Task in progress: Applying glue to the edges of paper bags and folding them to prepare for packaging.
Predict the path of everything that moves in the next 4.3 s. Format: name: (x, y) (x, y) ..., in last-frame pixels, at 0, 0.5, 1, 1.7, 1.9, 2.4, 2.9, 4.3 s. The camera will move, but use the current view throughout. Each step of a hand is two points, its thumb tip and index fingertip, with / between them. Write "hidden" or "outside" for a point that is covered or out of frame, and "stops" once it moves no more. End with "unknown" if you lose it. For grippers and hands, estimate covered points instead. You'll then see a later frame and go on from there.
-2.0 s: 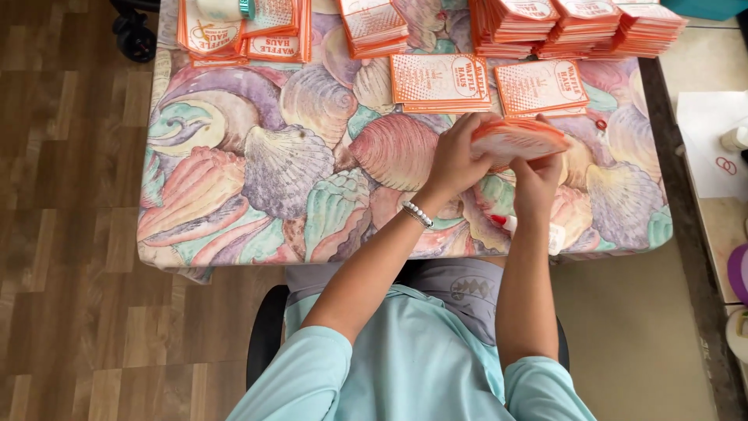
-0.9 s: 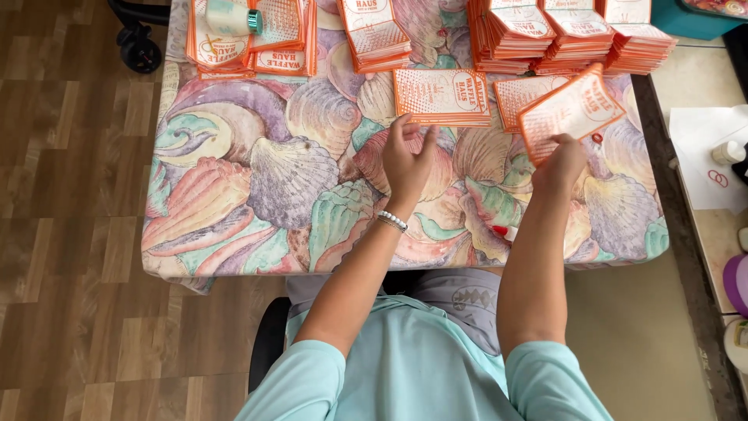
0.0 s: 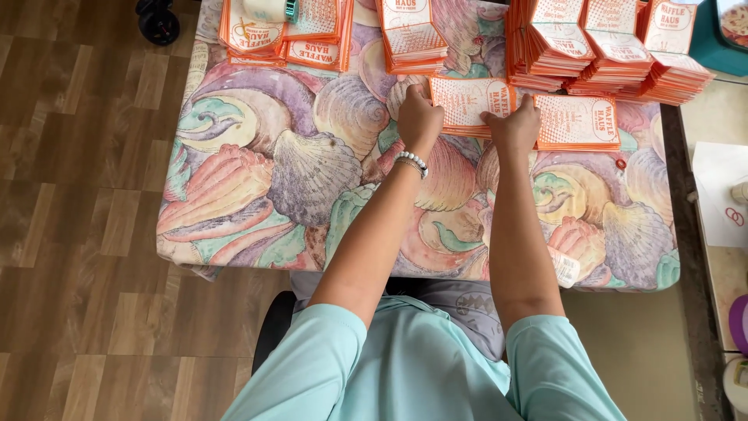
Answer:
small bunch of Waffle Haus paper bags: (472, 104) (483, 104) (503, 160) (419, 180) (395, 183) (341, 186) (265, 185) (493, 98)
Waffle Haus paper bag: hidden hidden hidden (447, 195) (456, 190) (464, 189) stops
Waffle Haus paper bag: hidden hidden hidden hidden (404, 184) (412, 197) (407, 212) (407, 212)
Waffle Haus paper bag: hidden hidden hidden hidden hidden (351, 182) (342, 201) (328, 195)
Waffle Haus paper bag: hidden hidden hidden hidden hidden hidden (277, 182) (251, 194)
left hand: (435, 111)/(423, 89) (440, 111)/(444, 103) (457, 184)/(459, 189) (431, 216)/(423, 205) (411, 209)/(407, 207) (357, 206)/(353, 204) (302, 215)/(291, 208) (457, 92)/(479, 72)
right hand: (483, 117)/(527, 98) (521, 105)/(556, 111) (483, 190)/(500, 172) (488, 188)/(527, 167) (462, 201)/(496, 166) (420, 203)/(450, 165) (348, 209)/(370, 163) (564, 291)/(569, 255)

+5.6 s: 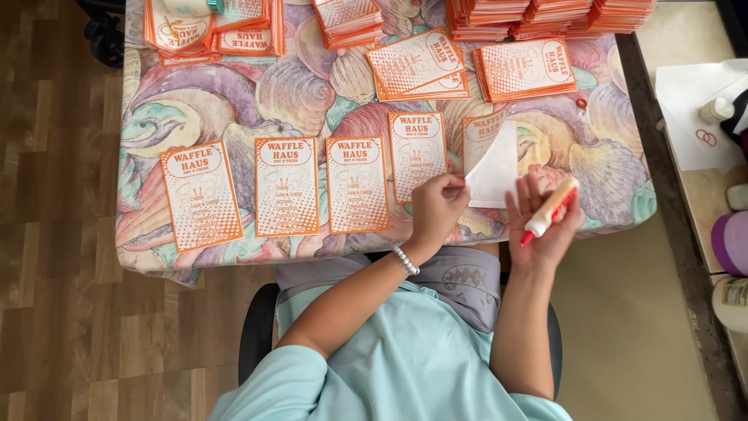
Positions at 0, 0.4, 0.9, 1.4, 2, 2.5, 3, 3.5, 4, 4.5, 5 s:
Waffle Haus paper bag: (491, 161) (469, 160) (468, 167) stops
white glue bottle with red cap: (552, 208) (533, 190) (539, 185) (472, 204) (467, 206) (493, 203) (528, 200) (561, 198) (587, 194) (482, 203) (482, 202)
left hand: (467, 188)/(466, 186) (424, 201)/(447, 177) (414, 228)/(429, 215) (407, 240)/(426, 224) stops
right hand: (578, 194)/(547, 195) (559, 172)/(527, 166) (554, 180)/(549, 166) (447, 216)/(462, 198) (443, 214)/(460, 195) (469, 207)/(487, 192) (506, 195)/(526, 186) (546, 191)/(563, 190) (574, 184)/(590, 188) (468, 198)/(484, 191) (465, 201)/(481, 191)

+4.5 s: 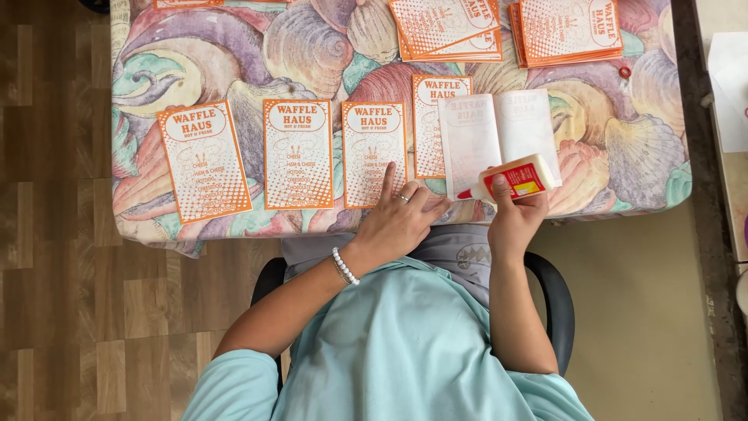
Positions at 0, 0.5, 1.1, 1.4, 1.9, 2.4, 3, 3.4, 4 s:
Waffle Haus paper bag: (498, 143) (497, 142) (495, 143) (495, 142) (495, 143) (493, 143) (496, 141) (496, 141) (496, 161)
white glue bottle with red cap: (512, 181) (513, 180) (492, 169) (491, 151) (486, 108) (472, 54) (670, 146) (647, 160) (651, 169)
left hand: (430, 218)/(447, 201) (430, 219)/(445, 200) (430, 218)/(446, 202) (430, 217)/(443, 203) (430, 217)/(445, 201) (430, 219)/(446, 201) (436, 217)/(431, 211) (467, 196)/(477, 186) (498, 108)/(553, 60)
right hand: (496, 175)/(514, 168) (492, 178)/(510, 168) (468, 169)/(490, 157) (471, 154)/(493, 139) (465, 110)/(485, 97) (448, 55)/(465, 51) (670, 146)/(674, 140) (647, 182)/(667, 181) (611, 194)/(617, 186)

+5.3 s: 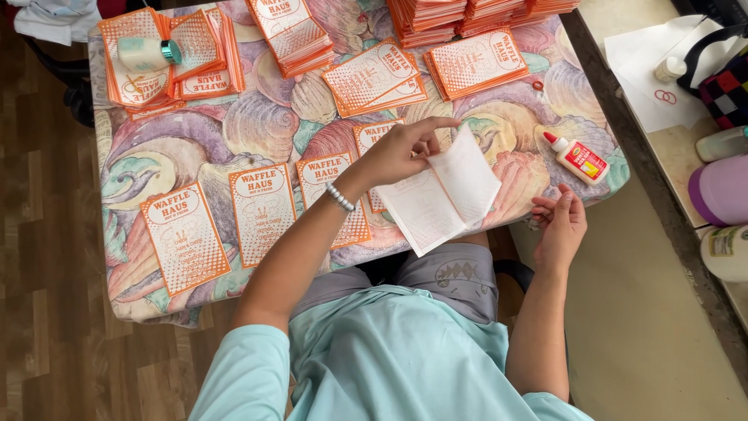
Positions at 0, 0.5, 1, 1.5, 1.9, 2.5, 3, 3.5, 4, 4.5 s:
Waffle Haus paper bag: (438, 191) (424, 215) (417, 212) (425, 223) (429, 242) (429, 234) (430, 235) (426, 233) (395, 213) (415, 214)
left hand: (426, 162)/(456, 121) (385, 174)/(395, 129) (427, 228)/(412, 190) (440, 238)/(428, 216) (406, 215)/(398, 211) (340, 198)/(359, 220) (402, 216)/(381, 176) (390, 218)/(381, 185) (356, 204)/(344, 175) (360, 210)/(342, 180)
right hand: (572, 194)/(562, 185) (488, 196)/(487, 136) (435, 217)/(462, 150) (439, 221)/(445, 166) (466, 222)/(518, 161) (462, 213)/(537, 154) (464, 210)/(541, 153) (459, 208)/(532, 149) (488, 206)/(503, 175) (454, 231)/(458, 176)

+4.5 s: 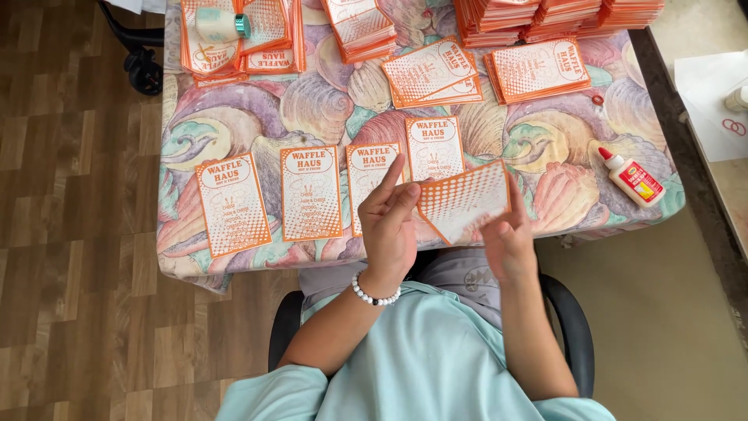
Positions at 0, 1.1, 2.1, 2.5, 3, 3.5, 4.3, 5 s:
Waffle Haus paper bag: (464, 201) (492, 218) (488, 221) (473, 205) (462, 212) (473, 229) (438, 210) (467, 188)
left hand: (411, 189)/(397, 158) (428, 191)/(423, 189) (421, 195)/(417, 193) (431, 195)/(427, 197) (417, 196)/(417, 195) (400, 210)/(395, 206) (427, 195)/(426, 199) (391, 173)/(388, 165)
right hand: (500, 223)/(508, 172) (559, 198)/(624, 161) (558, 196)/(608, 155) (475, 209)/(505, 162) (487, 203)/(494, 206) (544, 217)/(590, 181) (439, 192)/(449, 192) (526, 197)/(514, 200)

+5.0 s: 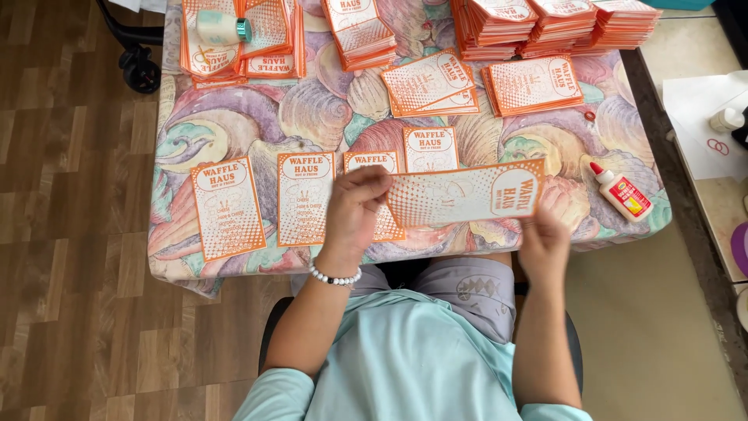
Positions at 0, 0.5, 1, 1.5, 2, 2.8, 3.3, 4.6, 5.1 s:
Waffle Haus paper bag: (464, 195) (482, 234) (529, 109) (525, 84) (527, 81) (563, 148) stops
Waffle Haus paper bag: (431, 158) (431, 158) (431, 158) (431, 158) (431, 158) (432, 169) (467, 173) (467, 187) (466, 186)
white glue bottle with red cap: (623, 194) (623, 194) (623, 194) (623, 194) (623, 194) (608, 185) (652, 189) (548, 194) (468, 220)
left hand: (390, 179)/(388, 170) (439, 211)/(431, 212) (404, 187)/(405, 189) (375, 197)/(379, 205) (402, 200)/(397, 216) (427, 208)/(431, 216) (449, 215)/(449, 215) (412, 246)/(432, 230) (412, 260)/(428, 241)
right hand: (522, 206)/(510, 209) (535, 249)/(543, 222) (564, 93)/(587, 64) (575, 77)/(597, 64) (510, 105)/(511, 121) (599, 168)/(626, 165) (646, 196)/(641, 219) (552, 196)/(565, 215) (467, 222)/(484, 216)

